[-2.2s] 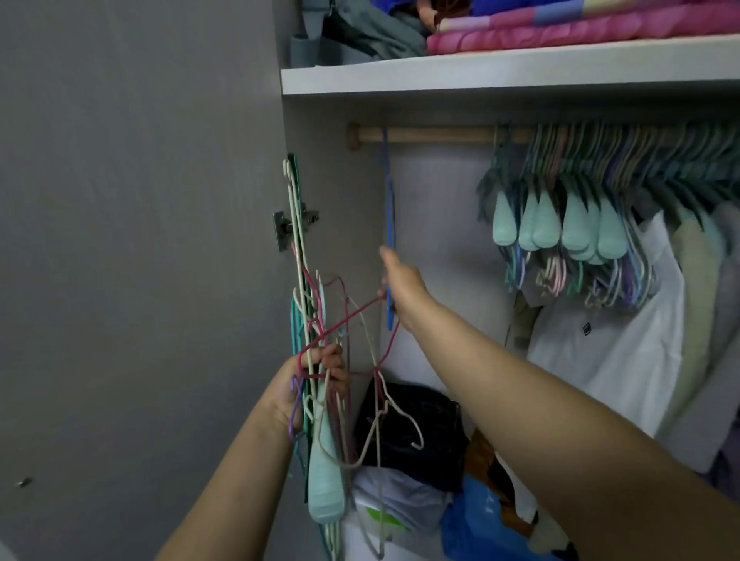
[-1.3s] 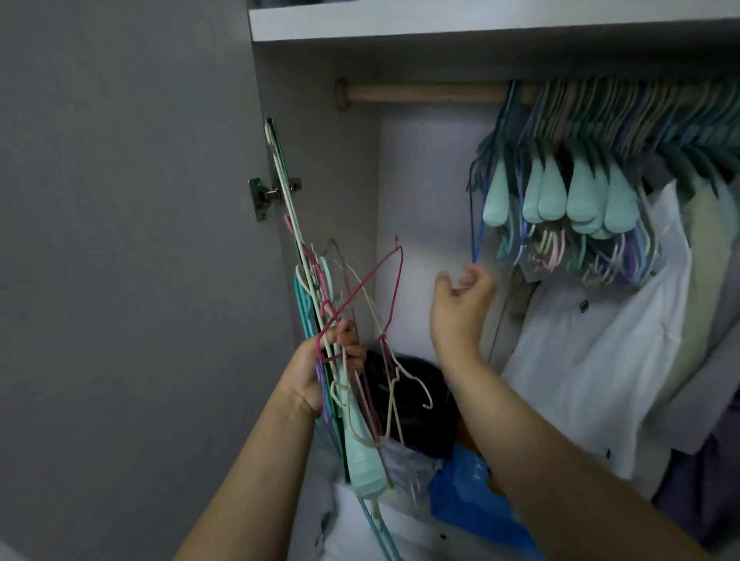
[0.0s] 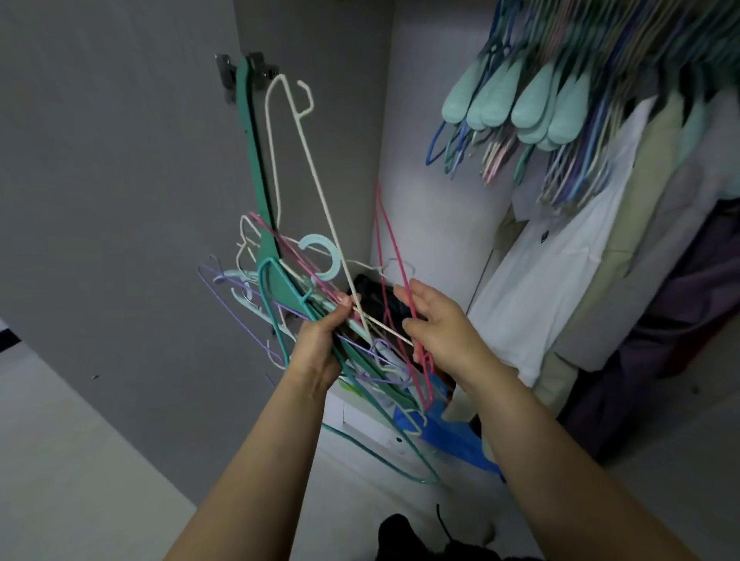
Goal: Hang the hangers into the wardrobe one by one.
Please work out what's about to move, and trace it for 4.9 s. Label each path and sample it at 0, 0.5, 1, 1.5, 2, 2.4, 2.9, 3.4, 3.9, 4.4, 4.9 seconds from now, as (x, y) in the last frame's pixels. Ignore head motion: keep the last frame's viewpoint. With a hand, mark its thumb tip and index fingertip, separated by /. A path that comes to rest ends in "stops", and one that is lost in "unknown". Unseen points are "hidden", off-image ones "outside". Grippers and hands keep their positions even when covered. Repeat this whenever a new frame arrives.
bunch of assorted hangers: (318, 318) (321, 328) (310, 345) (288, 346) (288, 343) (292, 345) (287, 319) (256, 237) (248, 239) (260, 287) (285, 289)
red wire hanger: (402, 295) (460, 294) (413, 313) (364, 271) (419, 268) (378, 382) (354, 198) (408, 39) (431, 92) stops
white wire hanger: hidden hidden hidden hidden hidden hidden hidden (289, 242) (293, 250) (348, 321) (352, 260)
pink wire hanger: (298, 260) (265, 265) (264, 274) (252, 260) (253, 250) (262, 258) (267, 239) (279, 193) (275, 197) (280, 234) (313, 230)
wide mint plastic hanger: (358, 335) (365, 357) (346, 379) (324, 388) (321, 393) (330, 389) (304, 383) (271, 308) (257, 317) (248, 366) (280, 379)
cream wire hanger: (314, 220) (277, 245) (277, 258) (264, 253) (271, 250) (282, 259) (272, 239) (237, 134) (207, 127) (266, 167) (345, 206)
dark green plastic hanger: (272, 254) (250, 263) (250, 265) (243, 254) (247, 238) (253, 246) (257, 227) (234, 148) (214, 135) (277, 161) (301, 203)
left hand: (356, 303)/(363, 299) (321, 304)/(328, 307) (313, 316)/(315, 315) (303, 310)/(317, 310) (304, 309)/(312, 314) (310, 315)/(312, 314) (306, 292)/(298, 301) (281, 205)/(273, 212) (272, 219)/(267, 222) (297, 275)/(289, 277) (313, 292)/(318, 306)
right hand: (408, 323)/(409, 275) (462, 317)/(450, 294) (420, 294)/(410, 286) (376, 300)/(393, 310) (373, 274)/(416, 223) (382, 299)/(369, 357) (394, 237)/(376, 246) (415, 102)/(403, 99) (424, 180)/(444, 177) (322, 172)/(370, 183) (353, 174)/(354, 173)

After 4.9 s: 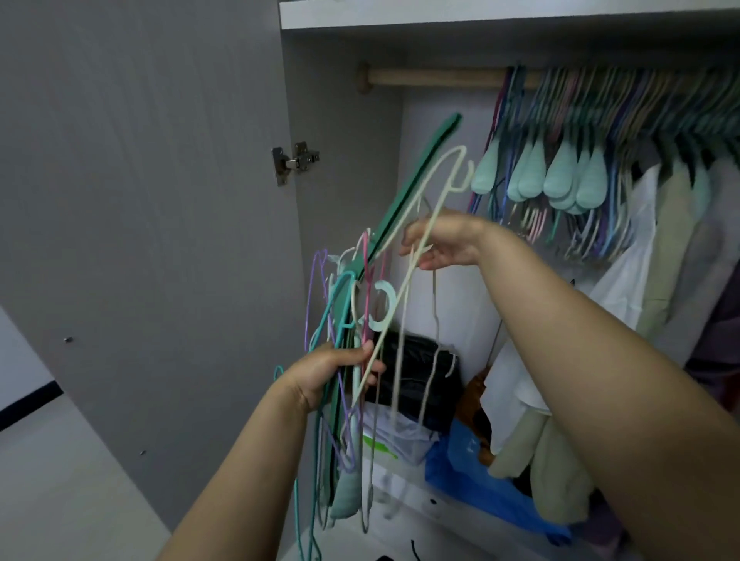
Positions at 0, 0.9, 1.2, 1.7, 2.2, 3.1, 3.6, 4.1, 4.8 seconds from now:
bunch of assorted hangers: (347, 353) (311, 305) (302, 290) (323, 324) (351, 353) (340, 390) (335, 391) (323, 396) (327, 399)
white wire hanger: (419, 324) (440, 131) (461, 134) (474, 195) stops
white wire hanger: hidden (374, 355) (372, 341) (386, 332) (388, 307) (411, 307) (398, 304) (379, 295) (373, 285)
pink wire hanger: (370, 295) (341, 282) (336, 263) (351, 287) (365, 348) (366, 400) (363, 406) (353, 421) (369, 421)
wide mint plastic hanger: (349, 445) (321, 375) (313, 365) (352, 390) (384, 406) (346, 448) (334, 461) (328, 483) (326, 496)
cream wire hanger: (399, 272) (291, 223) (270, 203) (283, 236) (311, 256) (335, 311) (341, 328) (320, 325) (306, 329)
dark green plastic hanger: (358, 272) (297, 223) (278, 209) (293, 253) (309, 276) (334, 339) (338, 323) (322, 335) (326, 321)
left hand: (373, 354)/(379, 368) (330, 279)/(319, 288) (323, 265)/(317, 276) (345, 296)/(329, 313) (369, 329)/(362, 326) (365, 357)/(366, 365) (352, 370)/(357, 375) (304, 353)/(350, 381) (343, 351)/(360, 387)
right hand: (402, 243)/(403, 242) (437, 178)/(419, 147) (454, 188)/(443, 154) (340, 347)/(383, 304) (405, 393)/(443, 312) (443, 392)/(471, 319) (447, 371)/(448, 308) (438, 354)/(430, 300) (442, 322)/(425, 275)

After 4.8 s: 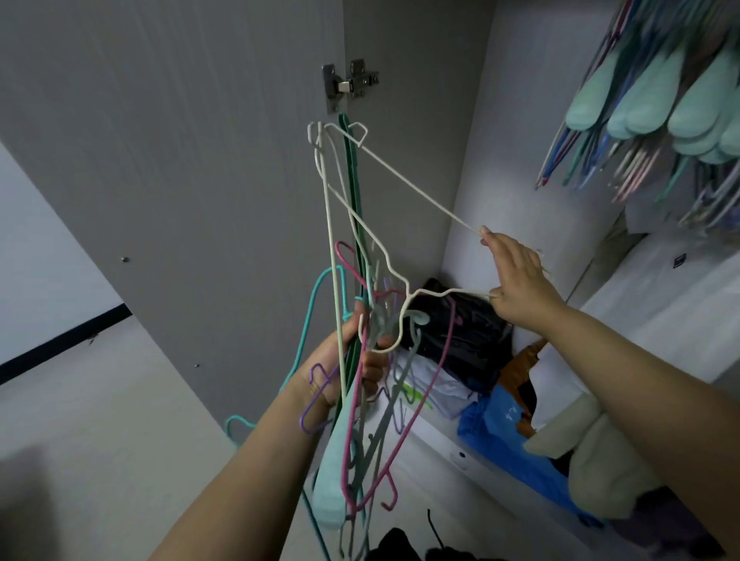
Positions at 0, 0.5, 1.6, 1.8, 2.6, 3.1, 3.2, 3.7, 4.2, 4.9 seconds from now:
bunch of assorted hangers: (351, 353) (367, 361) (350, 287) (360, 272) (386, 291) (408, 334) (410, 339) (402, 363) (373, 359) (394, 328)
white wire hanger: (422, 237) (413, 290) (507, 74) (519, 65) (556, 132) stops
pink wire hanger: (393, 382) (384, 379) (378, 317) (382, 307) (417, 307) (461, 315) (477, 316) (480, 299) (461, 293) (453, 291)
wide mint plastic hanger: (339, 445) (362, 425) (331, 345) (332, 337) (406, 349) (418, 398) (416, 403) (413, 437) (365, 429) (411, 388)
cream wire hanger: (338, 278) (408, 291) (358, 212) (381, 191) (392, 205) (451, 263) (458, 267) (410, 299) (373, 288) (406, 249)
dark green plastic hanger: (360, 272) (391, 302) (366, 218) (388, 204) (378, 225) (409, 273) (413, 284) (396, 315) (390, 301) (391, 259)
left hand: (374, 306)/(389, 346) (387, 342)/(389, 362) (379, 279)/(404, 282) (387, 269)/(413, 272) (408, 278)/(414, 268) (427, 315)/(437, 322) (427, 321)/(437, 329) (419, 333)/(439, 349) (410, 345)/(421, 351) (414, 315)/(423, 320)
right hand: (495, 288)/(484, 230) (524, 280)/(471, 238) (485, 70)/(479, 97) (508, 35)/(507, 84) (386, 302)/(442, 310) (463, 350)/(486, 327) (484, 359)/(510, 317) (540, 396)/(561, 313) (556, 392)/(553, 312) (519, 401)/(531, 327)

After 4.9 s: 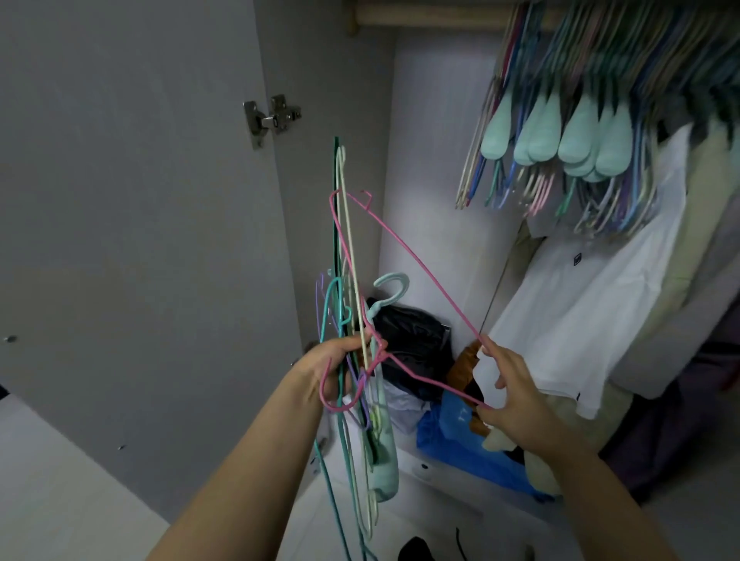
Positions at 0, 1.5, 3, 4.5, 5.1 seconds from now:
bunch of assorted hangers: (353, 359) (294, 267) (358, 336) (331, 265) (327, 251)
pink wire hanger: (405, 312) (429, 86) (464, 170) stops
wide mint plastic hanger: (379, 416) (314, 293) (445, 311) (433, 92) (469, 96)
cream wire hanger: (353, 278) (309, 208) (357, 261) (372, 200) (365, 203)
dark green plastic hanger: (340, 289) (289, 229) (319, 294) (317, 197) (314, 188)
left hand: (370, 342)/(381, 346) (319, 255)/(337, 265) (378, 315)/(386, 311) (347, 239)/(352, 267) (340, 224)/(347, 253)
right hand: (479, 407)/(481, 336) (426, 89)/(417, 129) (460, 375)/(497, 327) (425, 56)/(424, 89) (464, 63)/(458, 106)

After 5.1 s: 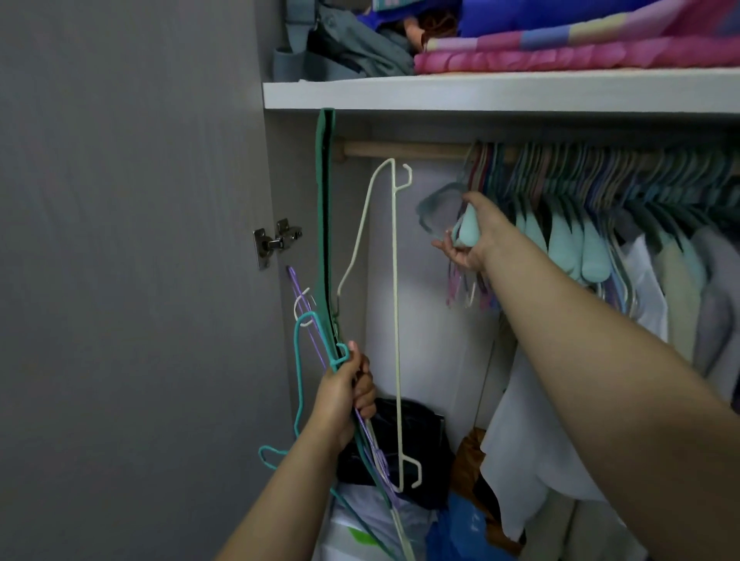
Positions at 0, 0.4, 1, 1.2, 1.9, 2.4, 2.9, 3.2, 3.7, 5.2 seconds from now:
bunch of assorted hangers: (343, 370) (361, 398) (405, 483) (420, 507) (390, 486) (343, 496) (321, 484) (314, 451) (278, 402) (434, 487)
wide mint plastic hanger: (460, 217) (465, 235) stops
cream wire hanger: (379, 318) (371, 327) (466, 394) (477, 403) (462, 370) (460, 360) (422, 410) (432, 392) (426, 212) (446, 275)
dark green plastic hanger: (327, 307) (340, 330) (444, 402) (456, 420) (389, 423) (337, 447) (308, 436) (312, 407) (263, 357) (478, 461)
white wire hanger: hidden hidden hidden hidden (355, 405) (297, 461) (289, 502) (285, 489) (255, 440) (415, 425)
left hand: (355, 340)/(364, 370) (358, 351)/(375, 383) (410, 429)/(441, 440) (456, 471)/(439, 466) (411, 447)/(420, 436) (351, 456)/(365, 448) (337, 443)/(341, 441) (333, 416)/(348, 425) (297, 359)/(311, 375) (442, 447)/(466, 457)
right hand: (453, 192)/(448, 223) (425, 306)/(421, 325) (478, 286)/(467, 282) (480, 288)/(471, 301) (440, 473)/(443, 446) (510, 401)/(491, 379) (468, 503)/(475, 422) (463, 451)/(468, 463) (417, 225)/(402, 244) (424, 426)/(421, 426)

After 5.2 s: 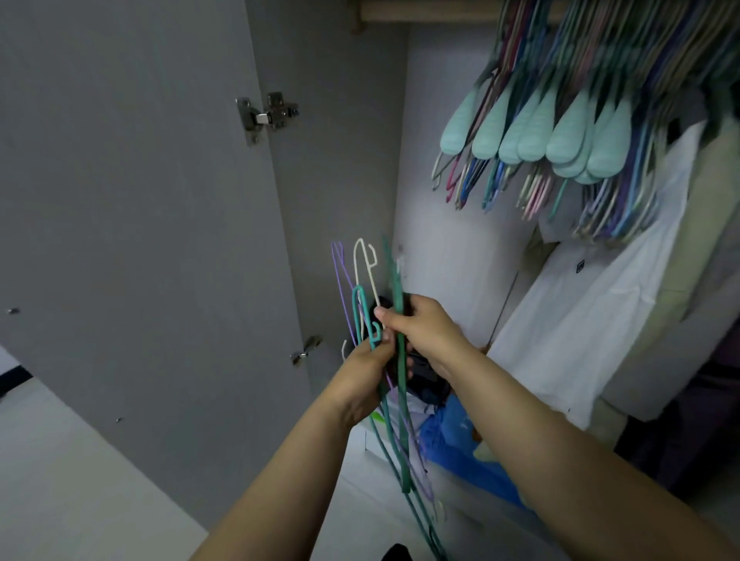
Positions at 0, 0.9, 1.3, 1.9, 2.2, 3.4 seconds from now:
bunch of assorted hangers: (376, 359) (314, 368) (297, 329) (321, 313) (312, 297) (326, 335)
dark green plastic hanger: (399, 335) (361, 344) (348, 317) (399, 93) (425, 81) (455, 89)
white wire hanger: (370, 307) (306, 333) (286, 323) (335, 315) (328, 304) (358, 319)
left hand: (392, 329)/(412, 341) (320, 312)/(325, 333) (313, 294)/(314, 306) (330, 269)/(348, 265) (320, 258)/(341, 255) (337, 276)/(350, 274)
right hand: (375, 307)/(377, 309) (355, 361)/(371, 306) (395, 401)/(403, 415) (412, 176)/(393, 188) (417, 124)/(399, 128) (373, 388)/(381, 364)

